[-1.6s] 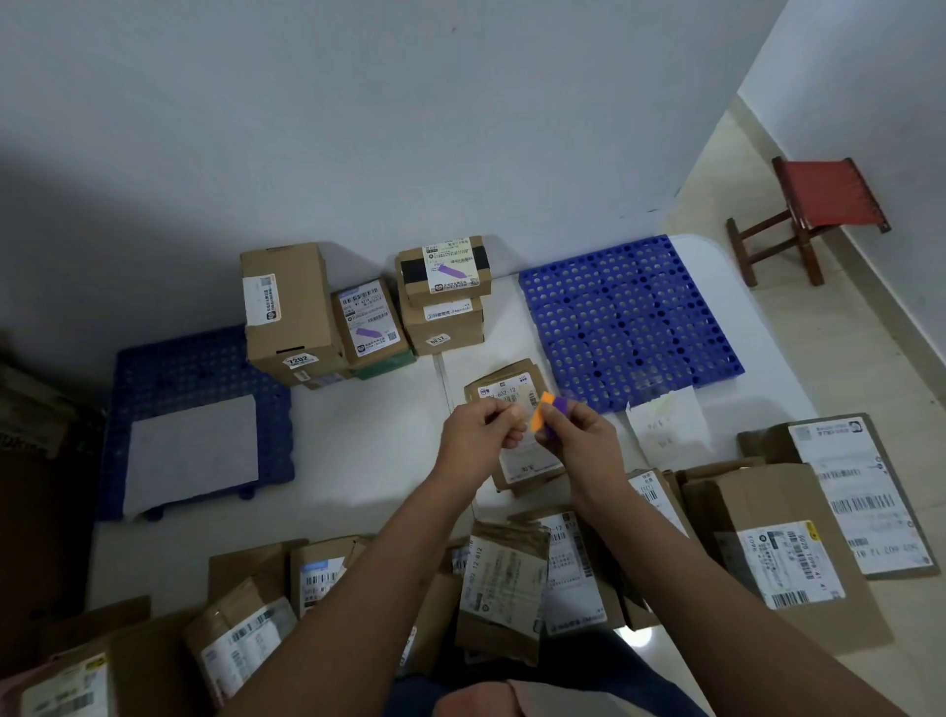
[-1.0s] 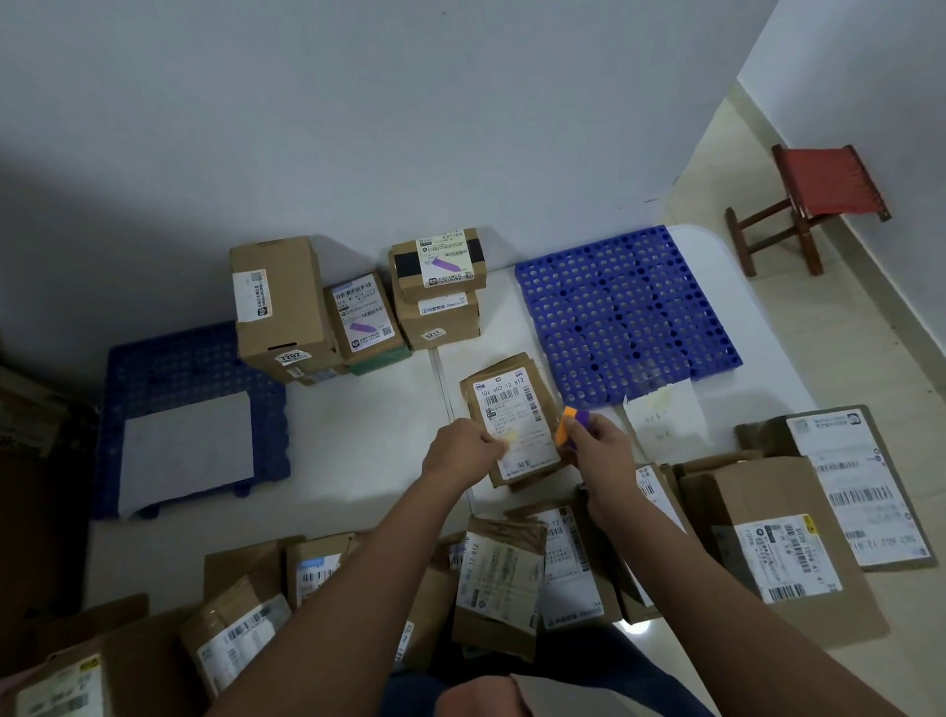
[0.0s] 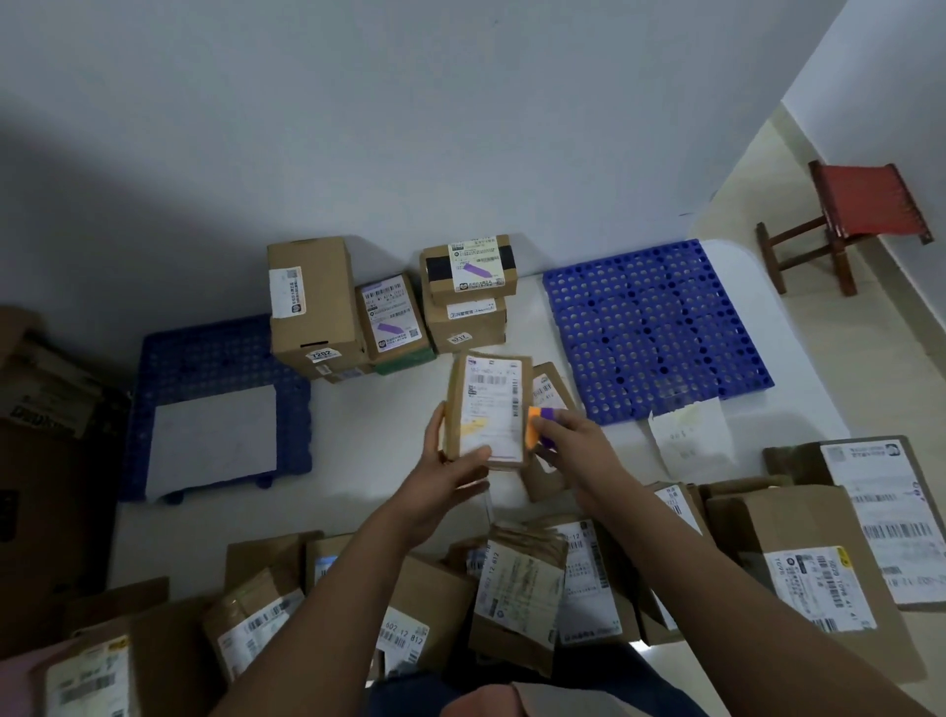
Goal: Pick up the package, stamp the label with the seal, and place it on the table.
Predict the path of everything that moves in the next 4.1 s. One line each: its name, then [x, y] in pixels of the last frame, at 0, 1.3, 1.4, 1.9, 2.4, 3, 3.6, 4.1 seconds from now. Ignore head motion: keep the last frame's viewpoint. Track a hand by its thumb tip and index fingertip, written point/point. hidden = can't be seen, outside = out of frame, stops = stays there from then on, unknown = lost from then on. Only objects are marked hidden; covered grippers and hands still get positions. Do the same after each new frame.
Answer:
orange and purple sticky tab pad: [540, 424] [548, 422] [568, 418] [564, 436] [572, 418] [572, 432] [541, 433] [531, 434]
small flat cardboard box with white label: [489, 409] [386, 309] stops
medium cardboard box with white label: [550, 407] [550, 407] [550, 407] [518, 412] [487, 398] [484, 422] [476, 414] [476, 414]
left hand: [489, 450]/[452, 403] [389, 344]/[393, 347] [392, 348]/[396, 359] [516, 440]/[495, 425] [482, 456]/[452, 409] [476, 471]/[454, 437] [520, 432]/[521, 432] [513, 432]/[514, 440]
right hand: [534, 420]/[525, 422] [542, 419]/[532, 420] [563, 413]/[555, 418] [560, 430]/[554, 433] [572, 409]/[561, 410] [568, 426]/[567, 426] [538, 429]/[532, 429] [527, 430]/[518, 430]

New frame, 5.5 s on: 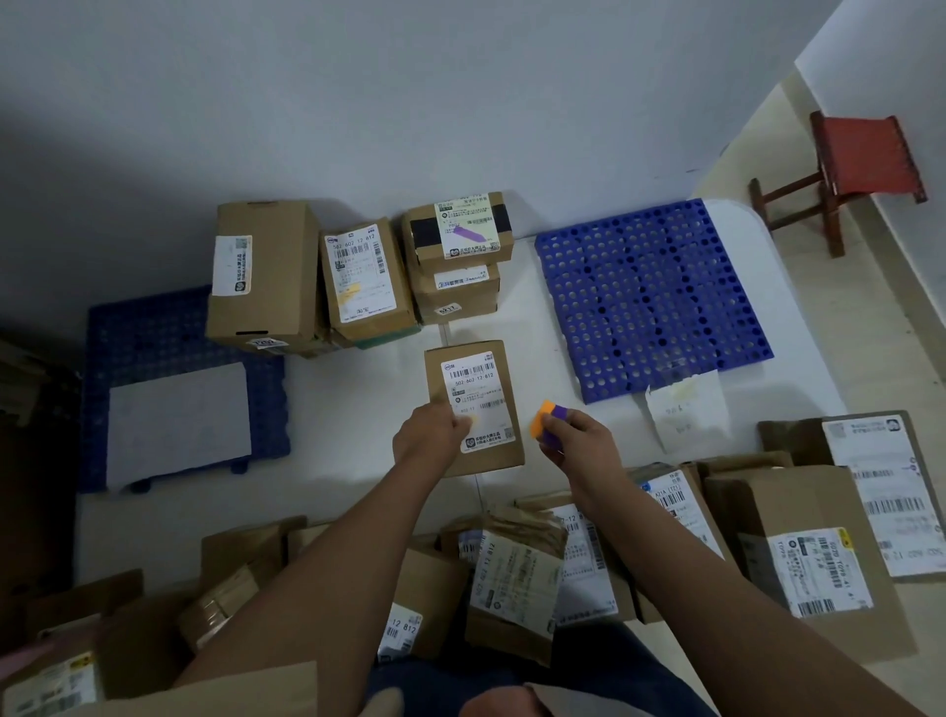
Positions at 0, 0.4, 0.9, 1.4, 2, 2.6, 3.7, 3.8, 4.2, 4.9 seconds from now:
orange and purple sticky tab pad: [547, 421] [511, 420] [493, 428] [515, 432] [544, 498] [563, 472] [565, 456] [561, 464] [483, 527] [450, 533]
medium cardboard box with white label: [475, 405] [475, 405] [379, 394] [352, 390] [334, 435] stops
taped cardboard box with yellowish label: [516, 581] [516, 581] [516, 581] [516, 581] [513, 574] [458, 531] [411, 560] [406, 576] [346, 600] [337, 684]
left hand: [463, 415]/[453, 420] [416, 421]/[391, 426] [391, 453]/[422, 423] [370, 450]/[382, 423] [504, 535]/[504, 529] [436, 529]/[432, 472] [329, 473]/[357, 413] [325, 479]/[354, 420] [307, 506]/[331, 485] [354, 533]/[362, 523]
right hand: [545, 417]/[546, 411] [507, 417]/[504, 417] [488, 428]/[488, 426] [516, 433]/[509, 428] [538, 497]/[528, 497] [561, 466]/[530, 464] [556, 459]/[527, 418] [554, 468]/[526, 429] [473, 529]/[443, 505] [443, 534]/[440, 530]

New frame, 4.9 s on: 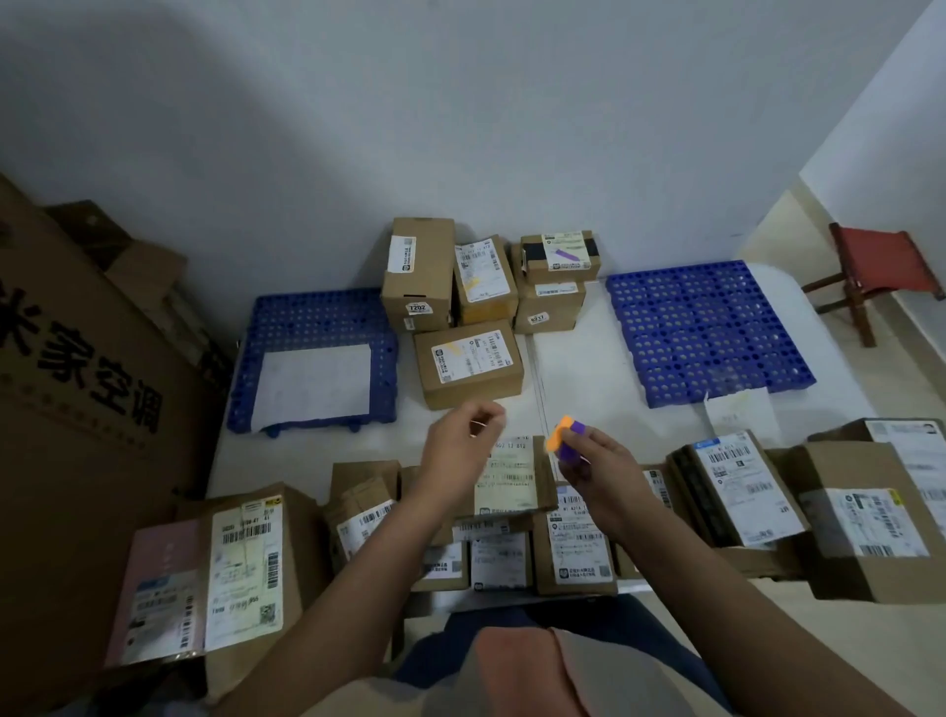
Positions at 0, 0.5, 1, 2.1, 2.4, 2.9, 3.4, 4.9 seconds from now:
orange and purple sticky tab pad: [565, 436] [554, 430] [556, 432] [557, 464] [566, 461] [566, 420] [591, 397] [585, 408]
taped cardboard box with yellowish label: [506, 475] [506, 475] [506, 475] [506, 475] [506, 475] [508, 407] [471, 340] [468, 342]
slim cardboard box with wraparound label: [470, 520] [470, 520] [470, 520] [470, 520] [470, 520] [470, 520] [470, 520] [520, 416]
left hand: [500, 416]/[504, 412] [540, 434]/[534, 440] [515, 425]/[522, 438] [498, 487]/[475, 485] [481, 433]/[453, 444] [482, 417]/[454, 371] [463, 362]/[452, 357] [496, 429]/[496, 375]
right hand: [560, 436]/[557, 434] [548, 430]/[540, 430] [548, 434]/[543, 434] [555, 467]/[546, 465] [561, 462]/[554, 461] [561, 421]/[552, 418] [588, 395]/[576, 392] [572, 412]/[567, 411]

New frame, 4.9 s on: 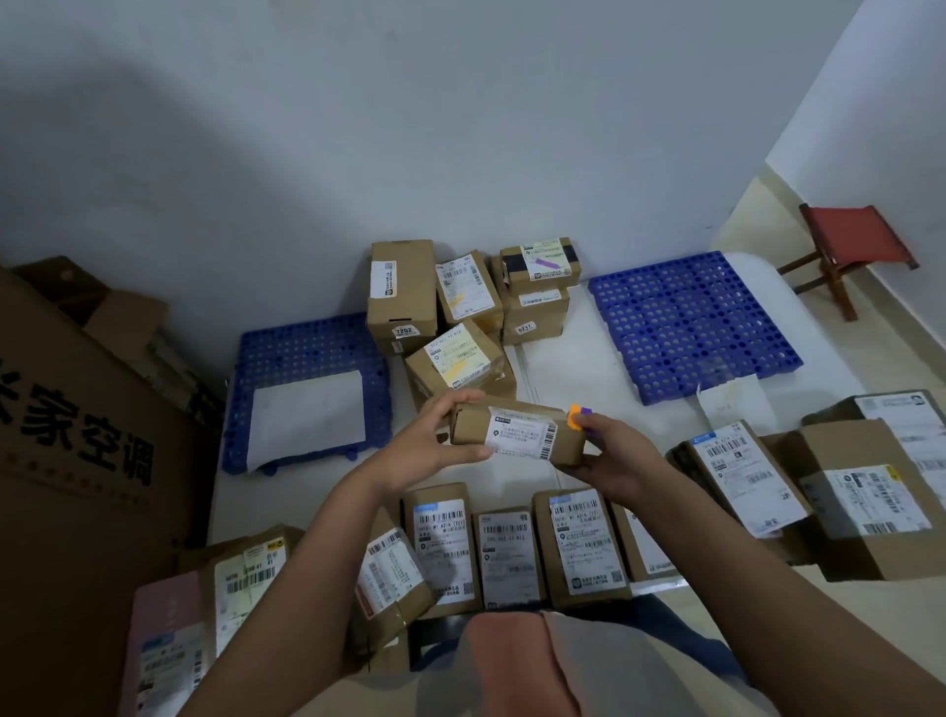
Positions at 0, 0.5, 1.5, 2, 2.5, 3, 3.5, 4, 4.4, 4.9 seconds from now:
orange and purple sticky tab pad: [579, 417] [601, 390] [583, 439] [572, 445] [541, 438] [537, 432] [539, 433] [537, 434] [537, 428] [550, 427]
slim cardboard box with wraparound label: [516, 432] [515, 414] [534, 484] [523, 503] stops
left hand: [492, 448]/[488, 393] [472, 396]/[477, 392] [499, 460]/[492, 476] [490, 486]/[480, 488] [533, 441]/[529, 446] [522, 435]/[520, 444] [514, 438]/[521, 448] [526, 443]/[521, 441] [522, 435]/[524, 441] [510, 420]/[517, 427]
right hand: [567, 422]/[562, 421] [589, 386]/[593, 388] [576, 438]/[569, 436] [565, 446]/[558, 451] [538, 440]/[528, 440] [531, 432]/[523, 431] [537, 439]/[530, 438] [534, 440]/[523, 439] [535, 434]/[524, 430] [545, 429]/[539, 427]

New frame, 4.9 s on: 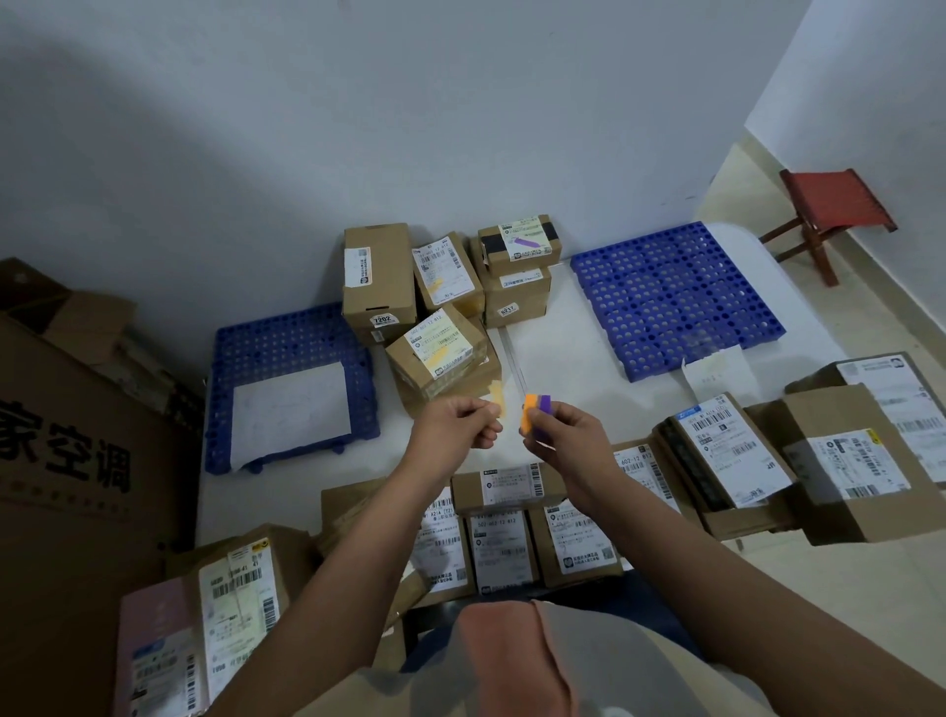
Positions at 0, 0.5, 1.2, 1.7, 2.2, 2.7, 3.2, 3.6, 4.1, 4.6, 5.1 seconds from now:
orange and purple sticky tab pad: [534, 411] [520, 418] [513, 412] [557, 427] [555, 449] [556, 453] [615, 363] [582, 304] [541, 318] [488, 301] [537, 309]
slim cardboard box with wraparound label: [508, 485] [508, 485] [508, 485] [508, 485] [508, 485] [508, 485] [504, 378] [402, 244] [416, 267] [464, 278] [536, 312]
left hand: [493, 407]/[501, 413] [488, 415]/[492, 434] [498, 409]/[498, 427] [486, 444]/[474, 469] [492, 477]/[472, 491] [487, 467]/[451, 459] [472, 403]/[468, 369] [375, 282]/[366, 244] [364, 285]/[363, 256] [376, 360]/[375, 323] [463, 321]/[468, 292]
right hand: [529, 413]/[522, 412] [515, 419]/[508, 417] [510, 416]/[500, 418] [555, 431]/[548, 437] [550, 453]/[545, 457] [552, 456]/[548, 464] [608, 368]/[606, 366] [574, 308]/[578, 305] [535, 326]/[538, 320] [479, 306]/[482, 300] [527, 309]/[534, 307]

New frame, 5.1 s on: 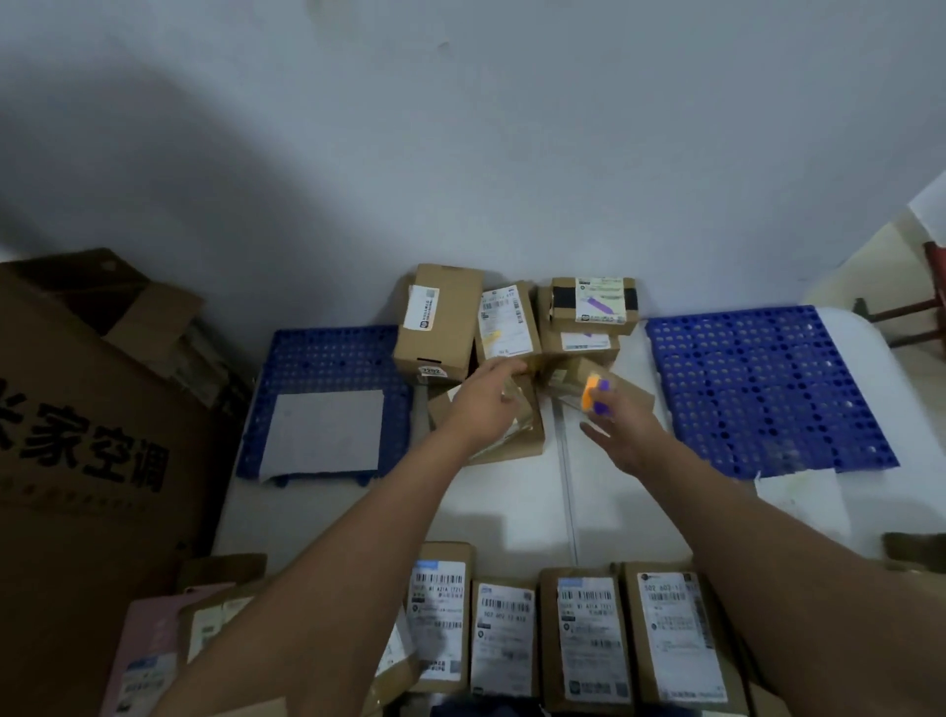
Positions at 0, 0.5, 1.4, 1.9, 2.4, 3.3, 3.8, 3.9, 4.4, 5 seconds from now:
orange and purple sticky tab pad: [597, 393] [612, 404] [502, 562] [522, 567] [568, 538] [561, 498] [559, 496] [557, 499] [529, 590] [480, 576]
small cardboard box with red-marked label: [393, 650] [384, 650] [367, 650] [474, 592] [506, 530] [479, 501] [481, 491] [479, 495] [447, 597] [469, 634]
left hand: [511, 397]/[523, 363] [541, 419]/[554, 394] [406, 584]/[374, 540] [459, 511]/[456, 512] [501, 551]/[484, 503] [442, 459]/[457, 442] [434, 453]/[443, 433] [429, 457]/[442, 442] [406, 566]/[415, 552] [480, 575]/[487, 577]
right hand: [585, 394]/[594, 387] [605, 405]/[609, 405] [490, 565]/[484, 563] [512, 570]/[497, 563] [553, 541]/[531, 530] [551, 499]/[541, 481] [552, 499]/[543, 478] [549, 504]/[538, 485] [523, 594]/[523, 576] [502, 587]/[504, 587]

